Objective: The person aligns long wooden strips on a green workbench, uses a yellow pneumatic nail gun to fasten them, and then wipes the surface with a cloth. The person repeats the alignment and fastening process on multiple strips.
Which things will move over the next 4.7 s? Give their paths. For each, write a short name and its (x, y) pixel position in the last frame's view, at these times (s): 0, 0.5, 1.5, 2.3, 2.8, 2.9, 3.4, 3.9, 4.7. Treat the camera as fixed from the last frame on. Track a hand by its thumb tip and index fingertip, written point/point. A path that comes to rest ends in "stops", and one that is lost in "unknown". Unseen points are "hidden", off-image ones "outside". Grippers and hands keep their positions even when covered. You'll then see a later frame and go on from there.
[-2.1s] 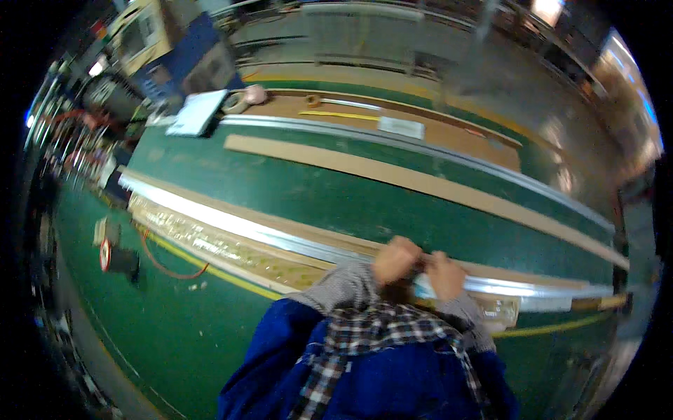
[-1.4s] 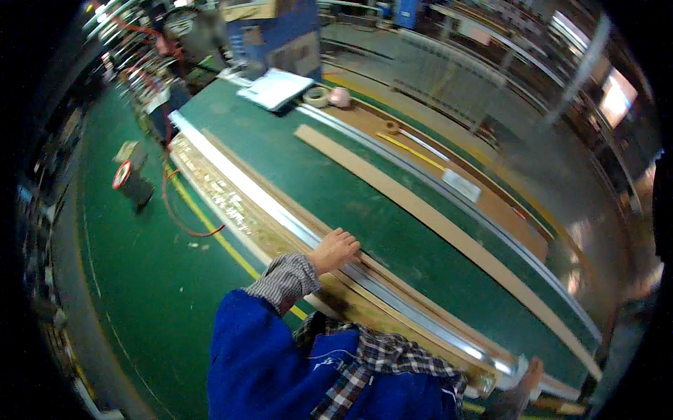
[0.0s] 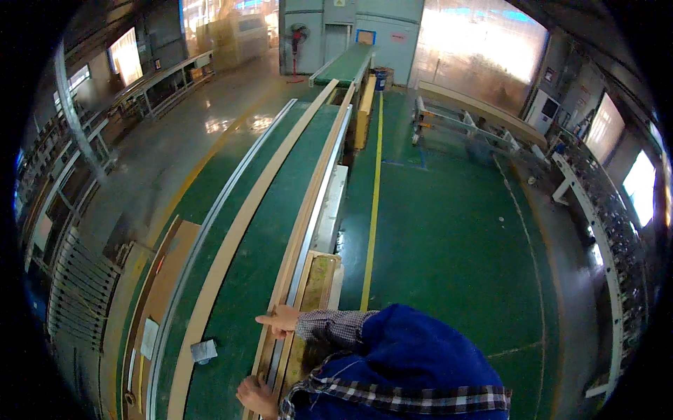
long brown cardboard channel strip: (288, 265) (273, 325) (255, 373) (258, 369) (259, 363) (259, 363) (255, 370) (257, 369) (265, 351)
left hand: (258, 378)/(251, 378) (253, 419)/(242, 412) outside outside (274, 418)/(254, 419) outside outside outside (269, 390)/(247, 387)
right hand: (259, 320)/(284, 334) (279, 310)/(283, 315) (279, 282)/(291, 289) (280, 286)/(285, 288) (281, 286)/(285, 287) (282, 286)/(286, 287) (279, 288)/(285, 289) (279, 290)/(285, 294) (279, 293)/(287, 298)

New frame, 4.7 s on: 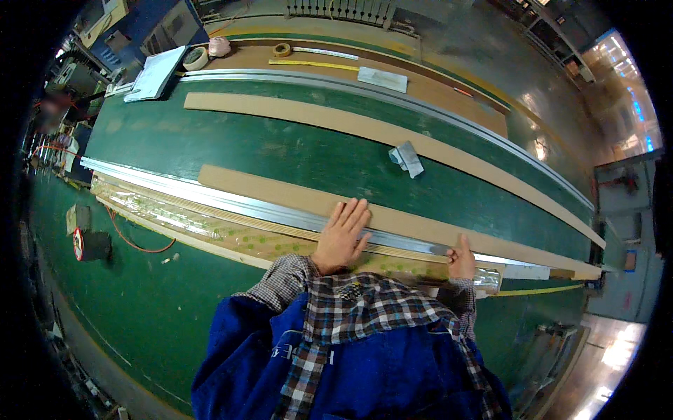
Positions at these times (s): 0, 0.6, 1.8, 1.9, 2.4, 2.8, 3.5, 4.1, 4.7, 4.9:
long brown cardboard channel strip: (408, 226) (411, 226) (390, 220) (389, 219) (390, 219) (390, 219) (392, 212) (393, 203) stops
left hand: (367, 237)/(367, 211) (406, 251)/(411, 224) (245, 211)/(239, 205) (242, 210)/(235, 204) (228, 205)/(221, 202) (274, 223)/(266, 216) (309, 227)/(302, 220) (267, 202)/(262, 196) (275, 202)/(267, 200) (328, 219)/(320, 214)
right hand: (466, 236)/(457, 242) (465, 235)/(456, 241) (469, 235)/(461, 241) (469, 234)/(460, 241) (469, 234)/(459, 236) (469, 235)/(461, 241) (471, 225)/(462, 239) (475, 209)/(464, 227) stops

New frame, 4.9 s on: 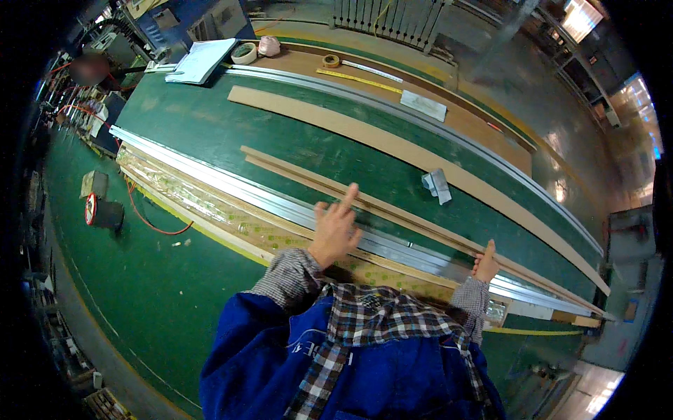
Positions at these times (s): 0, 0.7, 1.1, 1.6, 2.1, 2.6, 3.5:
long brown cardboard channel strip: (421, 226) (422, 226) (419, 226) (430, 230) (463, 247) (511, 267) (447, 255)
left hand: (356, 231)/(349, 225) (371, 241)/(366, 235) (290, 194)/(282, 192) (279, 184)/(270, 188) (378, 236)/(375, 225) (404, 232)/(398, 217) (347, 226)/(351, 196)
right hand: (492, 239)/(479, 257) (494, 240)/(480, 258) (495, 240)/(480, 258) (492, 239)/(478, 256) (479, 242)/(469, 255) (481, 237)/(463, 257) (475, 263)/(459, 271)

